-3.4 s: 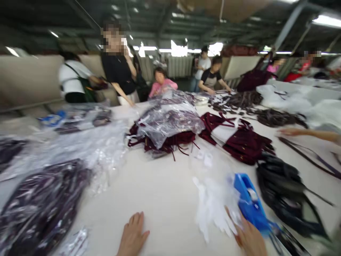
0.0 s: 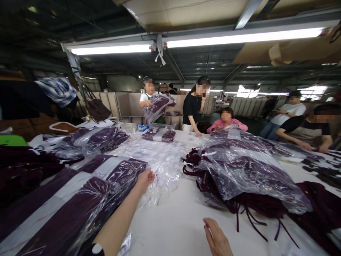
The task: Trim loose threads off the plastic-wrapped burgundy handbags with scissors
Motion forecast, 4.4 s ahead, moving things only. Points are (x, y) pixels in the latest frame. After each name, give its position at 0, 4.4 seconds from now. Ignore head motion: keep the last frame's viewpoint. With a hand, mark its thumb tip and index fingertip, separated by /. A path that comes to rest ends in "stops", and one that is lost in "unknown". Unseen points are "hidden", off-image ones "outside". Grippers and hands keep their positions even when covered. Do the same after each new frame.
plastic-wrapped burgundy handbag: (69, 203) (161, 209)
right hand: (206, 229)/(203, 222) (173, 213)/(177, 194)

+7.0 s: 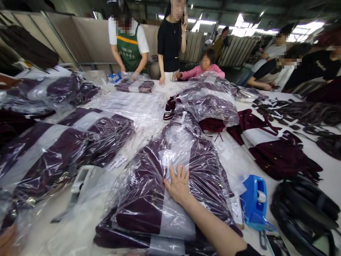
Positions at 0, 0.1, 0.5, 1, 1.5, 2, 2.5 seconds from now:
plastic-wrapped burgundy handbag: (170, 181) (172, 183) (177, 185) (173, 180) (173, 186) (170, 192) (172, 192)
right hand: (165, 181)/(172, 167) (164, 181)/(171, 167) (161, 190)/(166, 177) (186, 137)/(187, 137) (189, 151)/(186, 148) (185, 180)/(184, 183) (175, 154)/(175, 148)

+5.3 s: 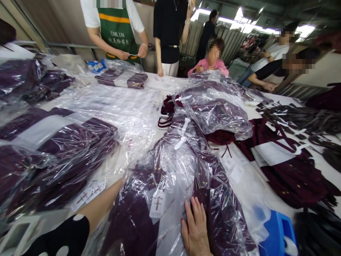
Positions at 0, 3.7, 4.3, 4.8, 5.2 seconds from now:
plastic-wrapped burgundy handbag: (173, 206) hidden outside (188, 237) (188, 237)

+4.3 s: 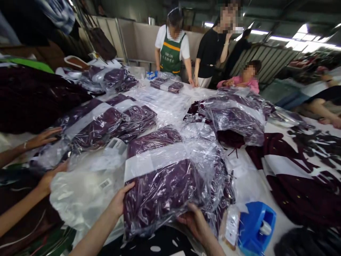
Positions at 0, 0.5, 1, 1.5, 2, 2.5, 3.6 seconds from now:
plastic-wrapped burgundy handbag: (163, 174) (187, 173) (186, 176) (185, 181) (187, 178) (188, 176) (185, 174)
left hand: (138, 185)/(140, 184) (190, 216)/(188, 224) (149, 169)/(143, 167) (181, 155)/(182, 153) (192, 150)/(195, 149) (192, 153)/(197, 147) (190, 148)/(188, 145)
right hand: (188, 202)/(181, 203) (221, 191)/(219, 189) (218, 199)/(219, 194) (200, 157)/(199, 150) (200, 148)/(198, 149) (192, 144)/(195, 147) (233, 230)/(227, 229)

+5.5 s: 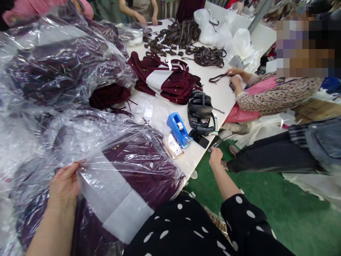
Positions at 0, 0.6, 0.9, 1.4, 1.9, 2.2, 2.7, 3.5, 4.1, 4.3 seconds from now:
plastic-wrapped burgundy handbag: (117, 185) (105, 196) (103, 200) (99, 202) stops
small metal thread scissors: hidden (76, 170) (62, 172) (49, 176) (37, 180) (39, 180) (33, 184) (41, 180) stops
left hand: (83, 163)/(74, 166) (75, 168)/(72, 165) (76, 170)/(74, 163) (76, 170)/(73, 162) (74, 170)/(73, 161) (74, 171)/(73, 161) (76, 171)/(73, 160) (76, 170)/(71, 161) (75, 171)/(73, 158) (74, 171)/(72, 158)

